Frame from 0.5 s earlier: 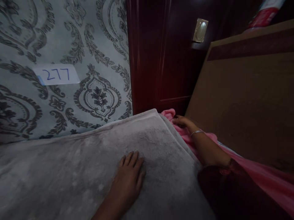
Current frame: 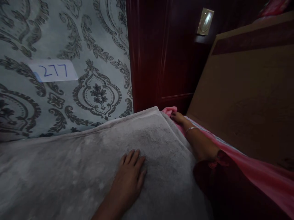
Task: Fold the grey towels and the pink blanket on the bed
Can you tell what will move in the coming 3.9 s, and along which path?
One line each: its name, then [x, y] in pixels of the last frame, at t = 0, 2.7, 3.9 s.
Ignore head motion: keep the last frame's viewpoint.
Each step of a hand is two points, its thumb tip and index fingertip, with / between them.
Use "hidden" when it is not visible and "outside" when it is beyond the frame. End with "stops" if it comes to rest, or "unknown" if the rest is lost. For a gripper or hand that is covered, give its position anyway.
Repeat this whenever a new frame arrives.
left hand: [142, 169]/[145, 158] [143, 165]/[145, 155] [148, 172]/[148, 156]

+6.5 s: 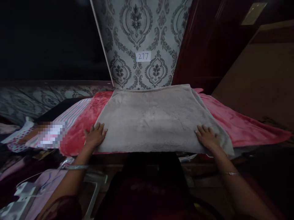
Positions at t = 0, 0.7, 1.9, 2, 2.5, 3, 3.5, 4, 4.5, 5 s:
grey towel: [154, 119] [156, 118] [154, 119] [153, 120] [155, 119] [157, 120] [153, 120] [149, 116] [146, 113] [148, 120]
left hand: [107, 128]/[104, 124] [148, 137]/[148, 129] [145, 140]/[147, 130] [137, 139]/[139, 130] [112, 135]/[109, 129] [115, 131]/[115, 134] [118, 107]/[120, 107] [117, 103]/[116, 105] [117, 102]/[117, 104] [123, 106]/[124, 108]
right hand: [195, 129]/[196, 126] [175, 143]/[169, 140] [173, 143]/[169, 134] [173, 143]/[169, 134] [173, 143]/[170, 135] [175, 141]/[171, 137] [179, 117]/[176, 117] [187, 103]/[186, 104] [196, 105]/[196, 103] [179, 108]/[177, 108]

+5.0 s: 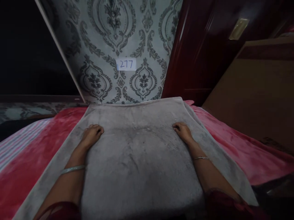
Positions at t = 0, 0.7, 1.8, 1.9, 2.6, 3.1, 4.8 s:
grey towel: [138, 153] [141, 152] [135, 150] [136, 150] [140, 150] [142, 151] [136, 146]
left hand: [101, 131]/[102, 133] [98, 128]/[99, 130] [94, 124]/[93, 125] [93, 124]/[91, 125] [97, 125]/[96, 130] [90, 128]/[89, 135] unknown
right hand: [174, 128]/[172, 128] [175, 128]/[174, 130] [166, 128]/[164, 126] [168, 128]/[166, 128] [170, 130]/[170, 129] [171, 131]/[172, 132] [194, 126]/[188, 123]

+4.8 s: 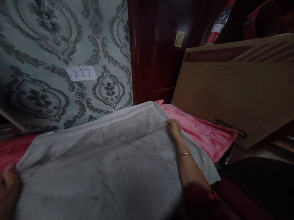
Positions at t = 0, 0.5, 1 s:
grey towel: [115, 165] [117, 164] [117, 172]
right hand: [167, 125]/[162, 124] [160, 130]/[155, 124] [159, 130]/[157, 130]

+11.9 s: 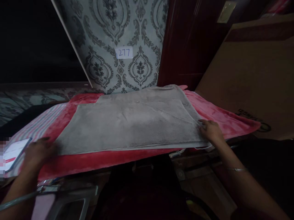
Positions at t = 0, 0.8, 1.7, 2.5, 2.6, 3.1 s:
grey towel: [136, 121] [136, 121] [133, 118] [132, 122] [131, 122] [145, 124]
left hand: [57, 138]/[53, 139] [115, 142]/[118, 140] [158, 135]/[166, 126] [159, 135]/[167, 130] [159, 134]/[165, 129] [147, 125]/[147, 115]
right hand: [198, 126]/[197, 121] [155, 140]/[150, 136] [177, 101]/[177, 97] [173, 100]/[172, 99] [168, 102]/[169, 98] [164, 114]/[166, 109]

